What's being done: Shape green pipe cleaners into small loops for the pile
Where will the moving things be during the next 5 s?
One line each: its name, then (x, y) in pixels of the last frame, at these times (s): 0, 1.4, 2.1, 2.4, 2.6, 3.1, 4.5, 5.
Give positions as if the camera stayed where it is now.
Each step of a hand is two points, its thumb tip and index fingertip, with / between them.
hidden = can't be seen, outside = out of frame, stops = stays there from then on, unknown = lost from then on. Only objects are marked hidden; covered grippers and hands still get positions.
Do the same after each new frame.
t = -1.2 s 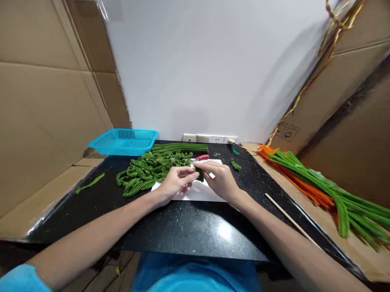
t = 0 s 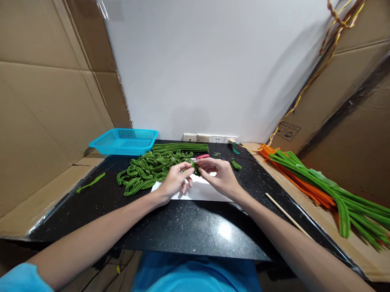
left hand: (197, 168)/(194, 171) (199, 169)/(197, 173) (196, 166)/(191, 169) (193, 162)/(191, 166) (196, 165)/(192, 167) (198, 170)/(199, 171) (185, 159)/(177, 142) (178, 157)/(174, 144)
right hand: (198, 170)/(195, 165) (197, 171)/(196, 162) (198, 168)/(197, 161) (197, 170)/(196, 163) (195, 173)/(195, 169) (199, 166)/(193, 163) (208, 160)/(207, 153) (205, 171)/(201, 173)

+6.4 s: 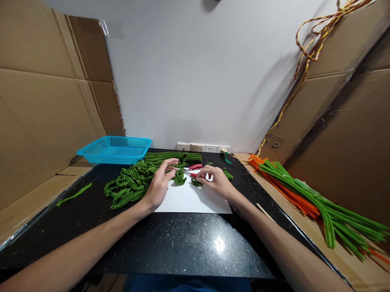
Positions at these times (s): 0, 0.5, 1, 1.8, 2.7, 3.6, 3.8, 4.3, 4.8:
left hand: (175, 170)/(179, 162) (180, 179)/(186, 181) (187, 182)/(191, 174) (190, 180)/(189, 189) (190, 184)/(191, 191) (186, 175)/(185, 184) (183, 173)/(179, 180) (185, 175)/(182, 180) (192, 187)/(191, 188)
right hand: (198, 179)/(196, 181) (197, 182)/(195, 185) (198, 173)/(197, 175) (190, 183)/(192, 186) (189, 179)/(193, 186) (193, 175)/(196, 181) (194, 173)/(196, 179) (192, 180)/(189, 178) (193, 179)/(189, 180)

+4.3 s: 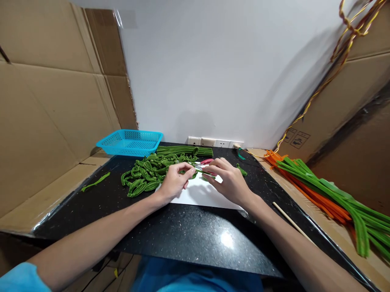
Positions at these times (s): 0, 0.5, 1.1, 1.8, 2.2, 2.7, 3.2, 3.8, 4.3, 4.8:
short green pipe cleaner piece: (199, 170) (203, 175) (202, 175) (204, 182) (201, 182) (202, 180) (201, 183) (201, 186) (201, 180) (202, 176)
left hand: (198, 168)/(195, 173) (206, 181)/(204, 182) (206, 181)/(205, 185) (207, 180)/(202, 183) (208, 185)/(199, 184) (208, 186)/(199, 183) (210, 189)/(197, 181) (209, 193)/(198, 184) (207, 185)/(197, 180) (206, 178)/(201, 178)
right hand: (205, 174)/(202, 172) (206, 173)/(202, 173) (202, 175)/(202, 178) (204, 178)/(202, 180) (201, 180)/(200, 181) (200, 176)/(200, 181) (201, 180)/(203, 185) (199, 183)/(204, 188) (199, 176)/(202, 183) (201, 174)/(202, 178)

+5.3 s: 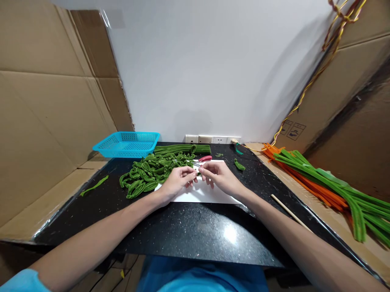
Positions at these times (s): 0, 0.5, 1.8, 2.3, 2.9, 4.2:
right hand: (198, 169)/(201, 177) (196, 174)/(199, 175) (196, 175)/(202, 182) (196, 172)/(200, 178) (193, 176)/(195, 173) (199, 176)/(195, 168)

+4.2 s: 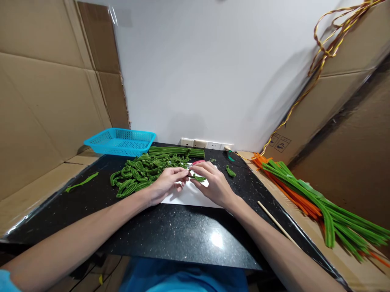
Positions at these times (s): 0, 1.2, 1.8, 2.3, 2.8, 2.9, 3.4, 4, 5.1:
left hand: (191, 171)/(191, 177) (197, 179)/(190, 184) (196, 177)/(192, 180) (193, 179)/(189, 181) (193, 175)/(188, 177) (194, 174)/(188, 177) (195, 177)/(191, 180) (193, 179)/(188, 180) (191, 177)/(187, 178)
right hand: (192, 179)/(189, 171) (195, 178)/(193, 179) (194, 174)/(193, 178) (189, 172)/(194, 184) (190, 182)/(190, 188) (191, 180)/(190, 186) (198, 178)/(192, 175) stops

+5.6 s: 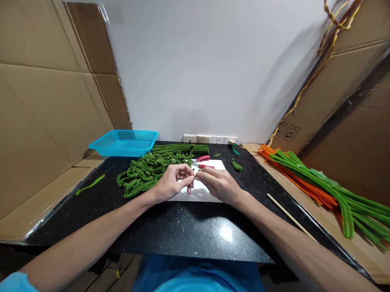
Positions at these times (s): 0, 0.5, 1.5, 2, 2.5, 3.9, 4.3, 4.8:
left hand: (200, 179)/(194, 179) (193, 176)/(193, 177) (193, 180)/(196, 180) (197, 179)/(193, 180) (194, 178)/(193, 179) (197, 171)/(192, 178) (198, 178)/(192, 182) (193, 180)/(188, 186)
right hand: (200, 178)/(196, 180) (193, 171)/(198, 181) (195, 177)/(200, 183) (200, 178)/(197, 179) (194, 174)/(199, 182) (195, 174)/(200, 181) (196, 178)/(200, 184) (196, 179)/(200, 184)

